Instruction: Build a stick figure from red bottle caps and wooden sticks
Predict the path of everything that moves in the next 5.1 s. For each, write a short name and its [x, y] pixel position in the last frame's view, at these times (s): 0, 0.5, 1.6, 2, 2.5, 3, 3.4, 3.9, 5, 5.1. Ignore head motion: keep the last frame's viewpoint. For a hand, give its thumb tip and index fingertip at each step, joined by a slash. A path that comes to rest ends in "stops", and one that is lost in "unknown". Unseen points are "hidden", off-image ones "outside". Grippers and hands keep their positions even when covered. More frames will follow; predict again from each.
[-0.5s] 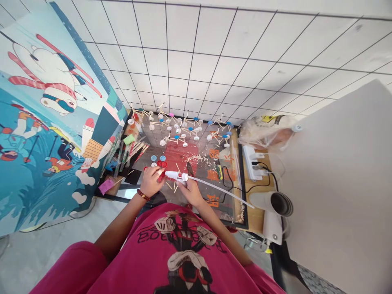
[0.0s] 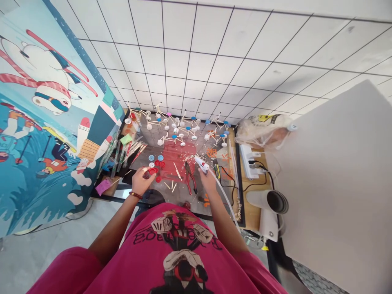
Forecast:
red bottle cap: [149, 173] [147, 177] [152, 174] [159, 179] [160, 182] [160, 181] [163, 182] [163, 182] [164, 185] [163, 186]
short wooden stick: [167, 185] [167, 185] [168, 175] [166, 178] [165, 183] hidden hidden hidden hidden hidden
left hand: [154, 173]/[152, 168] [152, 178]/[149, 174] [151, 174]/[154, 175] [163, 183]/[160, 177] [164, 188]/[162, 179] [164, 190]/[161, 178] [168, 191]/[166, 178] [169, 190]/[168, 177] [167, 191]/[166, 184] [167, 192]/[165, 184]
right hand: [199, 169]/[200, 167] [198, 175]/[202, 170] [171, 179]/[169, 178] [170, 179]/[167, 179] [168, 183]/[165, 183] [167, 186]/[163, 185] [169, 182]/[166, 184] [171, 183]/[167, 184] [171, 188]/[166, 189] [171, 188]/[166, 190]

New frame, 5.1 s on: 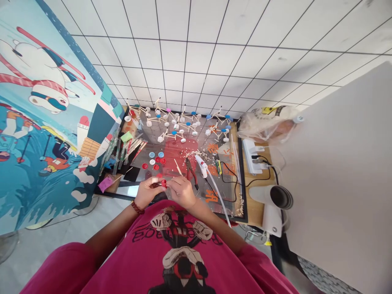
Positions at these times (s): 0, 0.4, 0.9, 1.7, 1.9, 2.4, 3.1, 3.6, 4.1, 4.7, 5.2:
white hot glue gun: [202, 166] [202, 166] [202, 166] [202, 166] [202, 166] [202, 166] [203, 162] [189, 179] [186, 181] [185, 181] [192, 179]
red bottle cap: [163, 183] [163, 187] [152, 177] [141, 177] [139, 180] hidden hidden [159, 173] [159, 175] hidden hidden
red bottle cap: [156, 167] [156, 167] [156, 167] [156, 167] [156, 167] [155, 168] [158, 165] [167, 166] stops
short wooden stick: hidden hidden [156, 176] [144, 176] [143, 177] hidden hidden hidden hidden hidden hidden
left hand: [167, 188]/[165, 181] [166, 192]/[165, 185] [153, 178]/[158, 176] [145, 180]/[144, 176] [147, 180]/[145, 176] [154, 174]/[155, 168] [161, 168]/[160, 164] [170, 168]/[169, 160] [168, 170]/[168, 164] [168, 172]/[170, 169] [167, 170]/[166, 162]
right hand: [171, 185]/[166, 186] [168, 187]/[165, 190] [169, 194]/[172, 197] [156, 179]/[159, 173] [161, 176]/[164, 174] [200, 180]/[201, 182] [201, 165]/[203, 166] [191, 186]/[189, 180] [188, 188]/[186, 182] [187, 188]/[185, 181] [192, 186]/[190, 179]

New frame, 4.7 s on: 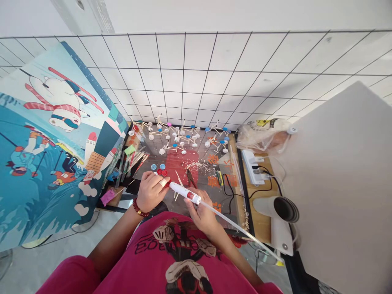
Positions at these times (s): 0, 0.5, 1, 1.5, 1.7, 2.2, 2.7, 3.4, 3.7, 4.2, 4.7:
white hot glue gun: [186, 193] [192, 191] [196, 189] [191, 194] [186, 194] [185, 195] [184, 195] [184, 196] [195, 183] [207, 175] [207, 178]
red bottle cap: hidden hidden hidden [166, 180] [167, 178] [166, 178] [166, 179] [165, 181] [148, 176] [151, 182] [145, 183]
red bottle cap: [167, 182] [165, 180] [161, 176] hidden hidden hidden hidden hidden hidden hidden hidden
left hand: [169, 184]/[171, 181] [168, 182]/[167, 174] [163, 179]/[163, 174] [163, 176]/[167, 176] [164, 177]/[168, 176] [163, 178]/[166, 175] [164, 179]/[166, 175] [165, 180]/[165, 179] [148, 174]/[148, 174] [150, 183]/[151, 181] [142, 184]/[143, 182]
right hand: [188, 200]/[185, 193] [193, 198]/[191, 191] [195, 196]/[193, 190] [191, 201]/[188, 192] [188, 201]/[186, 193] [187, 201]/[185, 193] [186, 201]/[184, 192] [186, 201]/[183, 192] [196, 188]/[194, 184] [206, 181]/[208, 177] [200, 200]/[202, 196]

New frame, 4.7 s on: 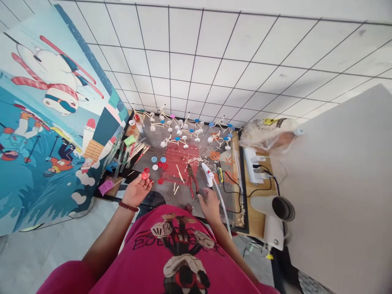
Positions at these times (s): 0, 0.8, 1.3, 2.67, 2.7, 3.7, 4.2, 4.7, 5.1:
red bottle cap: [145, 176] [134, 181] [154, 177] [164, 178] [165, 179] [170, 184] [179, 190] [176, 188] [174, 188]
red bottle cap: hidden [146, 182] [169, 178] [184, 182] [184, 182] [184, 183] [184, 186] [182, 185] [181, 186]
short wooden stick: hidden hidden hidden [167, 176] [168, 176] [175, 178] [183, 187] stops
left hand: [142, 176]/[144, 175] [132, 180]/[134, 179] [153, 178]/[153, 176] [168, 185]/[163, 171] [169, 186]/[164, 171] [170, 184]/[170, 174] [177, 195]/[180, 183] [178, 193]/[177, 183] [174, 188]/[177, 181]
right hand: [200, 195]/[202, 191] [151, 181]/[148, 181] [171, 178]/[171, 179] [182, 189]/[183, 176] [183, 189]/[183, 177] [186, 190]/[182, 178] [187, 193]/[182, 181] [180, 193]/[181, 181] [180, 191]/[179, 180]

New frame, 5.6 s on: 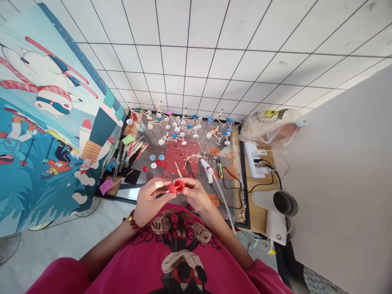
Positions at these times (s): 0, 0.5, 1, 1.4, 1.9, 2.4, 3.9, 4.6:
red bottle cap: [172, 188] [173, 189] [175, 189] [174, 189] [172, 187] [170, 193] [165, 194] [177, 200]
red bottle cap: [179, 185] [179, 185] [181, 185] [180, 185] [180, 187] [180, 193] [183, 191] [185, 192]
short wooden stick: [178, 187] [178, 187] [177, 187] [177, 187] [176, 187] [175, 193] [169, 195] [179, 199]
left hand: [174, 195]/[171, 184] [176, 198]/[172, 186] [178, 196]/[174, 186] [178, 197]/[173, 187] [175, 193]/[170, 185] [172, 200]/[169, 189] [166, 196]/[171, 193] [176, 208]/[181, 195]
right hand: [181, 191]/[178, 182] [183, 191]/[179, 181] [184, 190]/[179, 181] [184, 189]/[178, 183] [178, 195]/[178, 183] [177, 200]/[175, 189] [183, 199]/[182, 188] [188, 200]/[184, 187]

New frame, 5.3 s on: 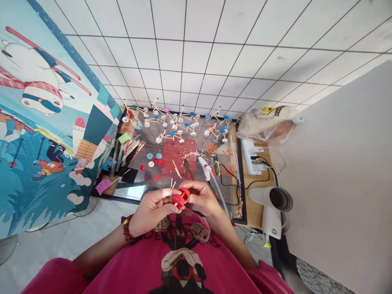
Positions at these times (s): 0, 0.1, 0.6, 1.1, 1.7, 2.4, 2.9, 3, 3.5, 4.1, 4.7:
red bottle cap: [178, 201] [178, 201] [171, 195] [170, 196] [170, 200] [167, 208] [169, 203] [170, 201] [172, 198] stops
red bottle cap: [184, 194] [183, 194] [181, 195] [179, 197] [176, 203] [175, 210] [175, 203] [174, 202] [176, 199] stops
short wooden stick: [179, 199] [180, 200] [176, 195] [174, 197] [173, 202] [170, 209] [176, 204] [177, 202] [170, 198] stops
left hand: [180, 207]/[183, 195] [180, 208]/[184, 195] [171, 195]/[169, 190] [166, 197]/[166, 199] [169, 198]/[168, 209] [165, 205]/[161, 219] [168, 200]/[161, 213] [167, 199]/[161, 211] [175, 204]/[175, 192] [174, 208]/[173, 191] [172, 201]/[175, 192]
right hand: [187, 200]/[181, 190] [187, 199]/[180, 190] [180, 202]/[180, 189] [176, 203]/[176, 194] [178, 207]/[174, 197] [176, 214]/[171, 204] [171, 211]/[171, 200] [170, 211]/[172, 195] [176, 204]/[175, 193] stops

